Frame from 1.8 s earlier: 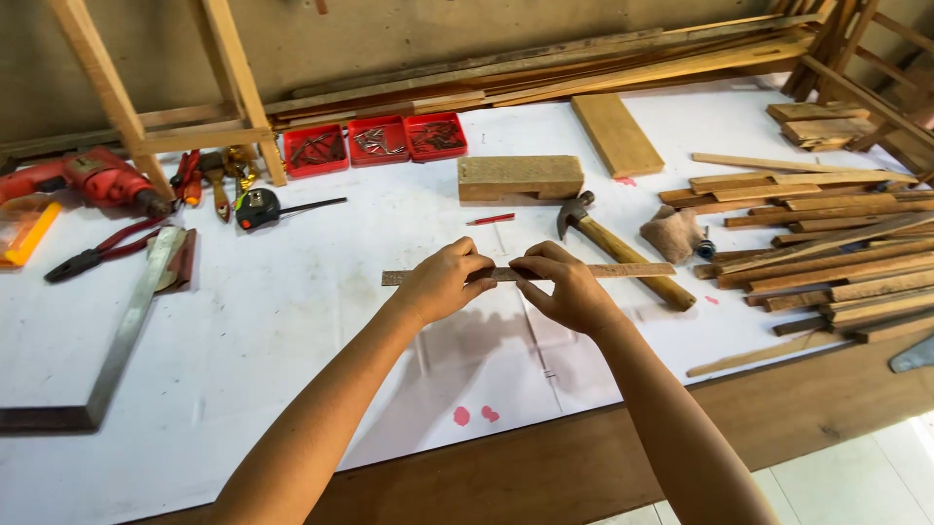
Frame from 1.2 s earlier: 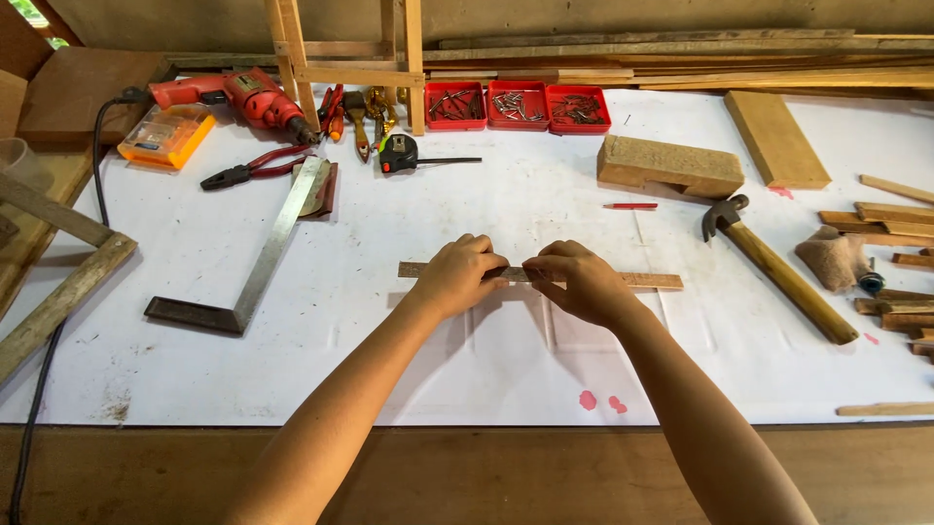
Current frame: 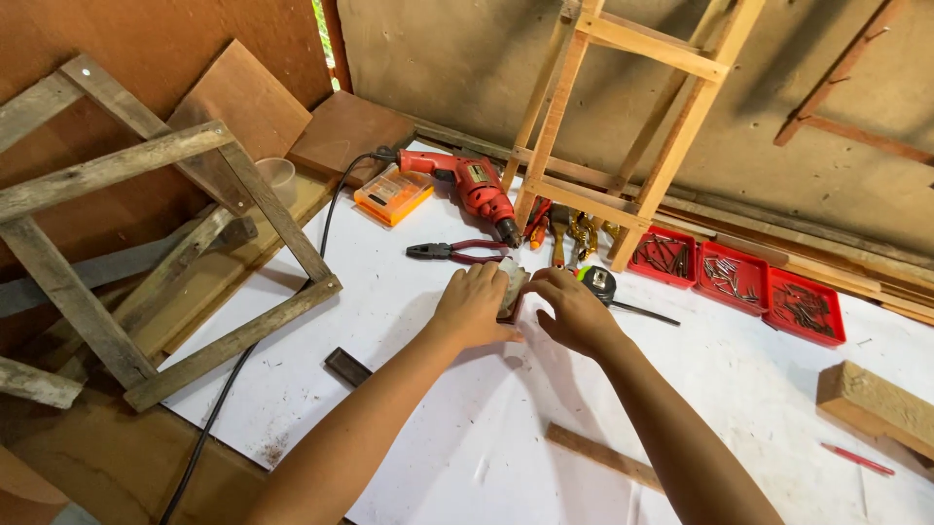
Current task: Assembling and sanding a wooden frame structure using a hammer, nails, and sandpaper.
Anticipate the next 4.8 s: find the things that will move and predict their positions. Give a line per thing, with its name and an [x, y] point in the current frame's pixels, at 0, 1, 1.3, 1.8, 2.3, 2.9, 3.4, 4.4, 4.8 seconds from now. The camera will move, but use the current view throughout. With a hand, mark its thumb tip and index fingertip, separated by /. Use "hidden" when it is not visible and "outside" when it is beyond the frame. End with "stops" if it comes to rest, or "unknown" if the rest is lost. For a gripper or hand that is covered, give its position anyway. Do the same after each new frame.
thin flat wooden strip: [683, 489] [683, 489] [683, 489] [683, 489] [696, 457] [687, 446] [659, 433] [659, 423] [656, 422]
folded piece of sandpaper: [512, 292] [520, 273] [557, 311] [664, 422] [721, 483] [787, 489] [814, 503] [813, 488] [860, 510]
left hand: [517, 342]/[498, 287] [509, 270]/[503, 261] [545, 304]/[543, 296] [650, 433]/[650, 408] [666, 466]/[658, 446] [657, 451]/[686, 448] [702, 463]/[707, 451] [756, 476]/[758, 459] [758, 476]/[757, 461]
right hand: [541, 315]/[524, 291] [537, 274]/[534, 258] [552, 329]/[562, 310] [660, 445]/[664, 413] [710, 497]/[713, 463] [769, 506]/[779, 482] outside/[803, 489] [781, 510]/[801, 479] [822, 522]/[854, 500]

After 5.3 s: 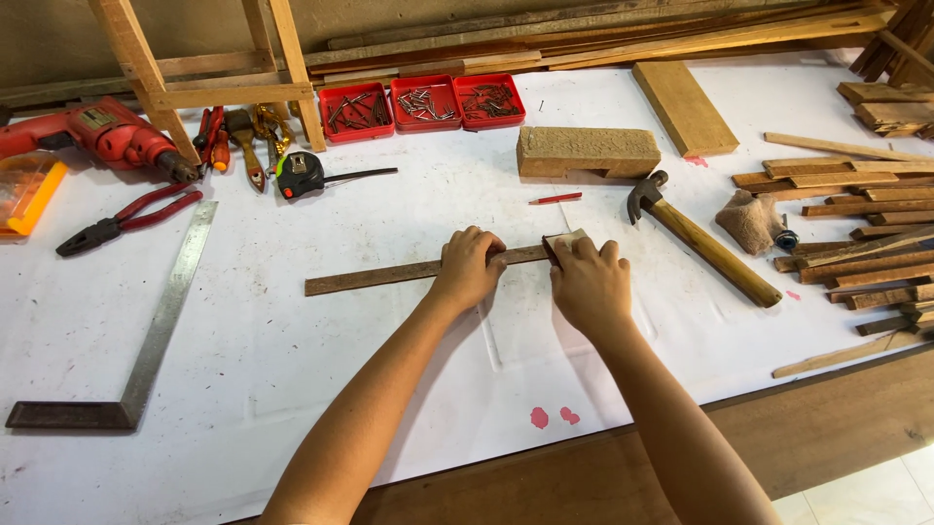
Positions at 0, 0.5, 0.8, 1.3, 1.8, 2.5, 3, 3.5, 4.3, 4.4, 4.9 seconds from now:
thin flat wooden strip: [447, 265] [457, 273] [460, 264] [464, 264] [466, 270] [467, 270] [469, 267] [459, 268] stops
folded piece of sandpaper: [565, 246] [527, 264] [500, 259] [490, 262] [462, 273] [409, 279] [387, 281] [376, 284] [326, 296] stops
left hand: [505, 262]/[500, 252] [459, 278]/[458, 264] [443, 276]/[447, 262] [447, 276]/[438, 267] [405, 292]/[412, 273] [365, 292]/[367, 278] [369, 290]/[369, 276] [317, 295]/[320, 288] [312, 299]/[314, 297] stops
right hand: [554, 271]/[561, 244] [518, 290]/[520, 264] [487, 285]/[497, 259] [479, 288]/[478, 265] [455, 295]/[457, 273] [406, 302]/[402, 276] [387, 304]/[387, 279] [372, 308]/[374, 284] [327, 317]/[323, 295] [320, 315]/[317, 297] [329, 318]/[320, 296]

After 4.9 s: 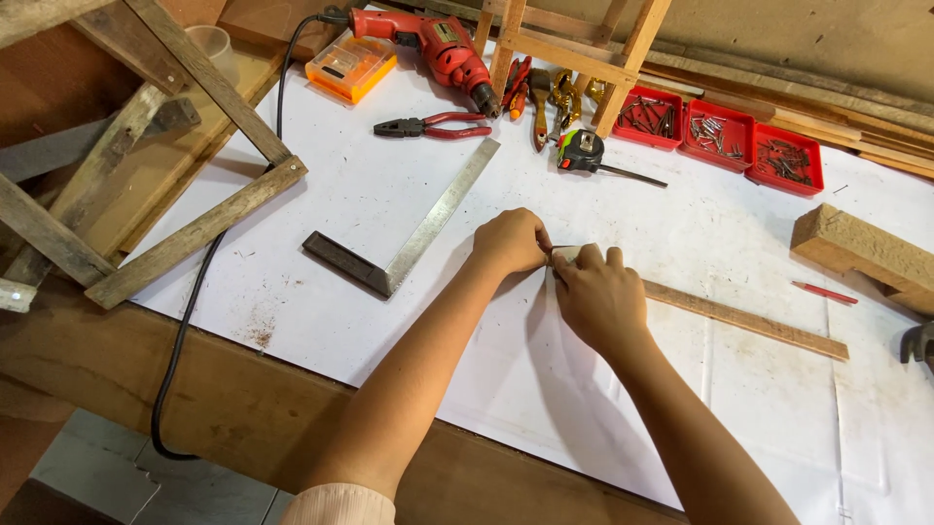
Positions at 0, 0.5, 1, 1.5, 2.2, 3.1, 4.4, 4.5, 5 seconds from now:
thin flat wooden strip: [689, 302] [692, 307] [704, 309] [692, 306] [688, 298] [663, 289] [666, 293] [666, 290] [666, 313]
folded piece of sandpaper: [568, 258] [617, 278] [628, 279] [699, 306] [758, 316] [791, 324] [847, 338] [863, 335] [848, 329]
left hand: [543, 259]/[544, 253] [544, 260]/[568, 251] [598, 291]/[600, 276] [649, 296]/[655, 295] [677, 296]/[676, 292] [731, 318]/[736, 319] [731, 321]/[737, 316] [726, 312]/[734, 311] [750, 344]/[736, 324]
right hand: [560, 280]/[558, 257] [610, 300]/[606, 283] [621, 305]/[618, 284] [691, 324]/[683, 307] [742, 338]/[743, 320] [771, 346]/[776, 320] [837, 367]/[842, 337] [857, 356]/[863, 328] [842, 351]/[854, 321]

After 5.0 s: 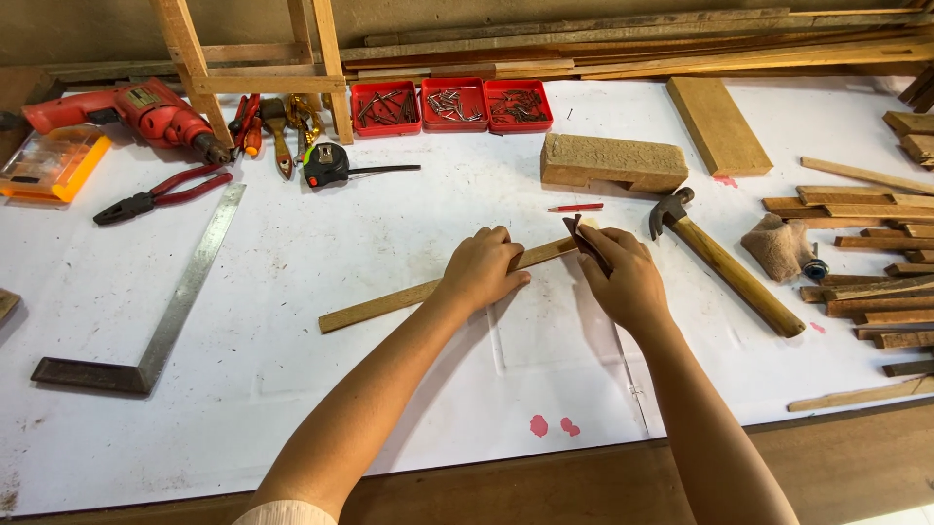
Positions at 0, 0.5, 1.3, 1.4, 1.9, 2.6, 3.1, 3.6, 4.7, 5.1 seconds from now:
thin flat wooden strip: [455, 284] [456, 271] [452, 264] [452, 264] [467, 264] [466, 262] [458, 269] [484, 269] [459, 268] [461, 273]
folded piece of sandpaper: [582, 238] [545, 241] [582, 241] [563, 241] [541, 249] [526, 247] [461, 261] [425, 262] [420, 262] [349, 270]
left hand: [527, 281]/[514, 269] [521, 264]/[522, 255] [520, 263]/[522, 254] [520, 264]/[523, 253] [462, 272]/[469, 262] [448, 271]/[449, 266] [418, 276]/[421, 283] [395, 278]/[398, 277] [338, 282]/[343, 276] [329, 280]/[338, 264]
right hand: [585, 257]/[585, 229] [536, 266]/[538, 248] [567, 258]/[571, 251] [549, 259]/[554, 255] [536, 269]/[532, 254] [520, 267]/[517, 253] [458, 285]/[451, 269] [431, 294]/[419, 277] [446, 288]/[422, 284] [375, 295]/[349, 292]

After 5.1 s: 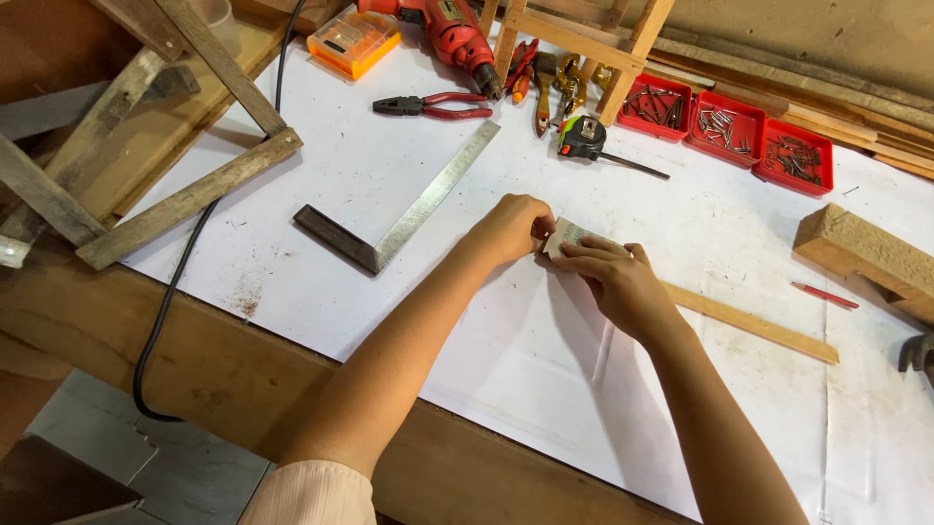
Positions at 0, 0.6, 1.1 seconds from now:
thin flat wooden strip: [682, 296] [666, 277] [673, 285]
left hand: [535, 240]/[551, 229] [522, 238]/[536, 217] [552, 224]/[562, 210]
right hand: [582, 276]/[560, 262] [573, 261]/[550, 256] [596, 259]/[579, 238]

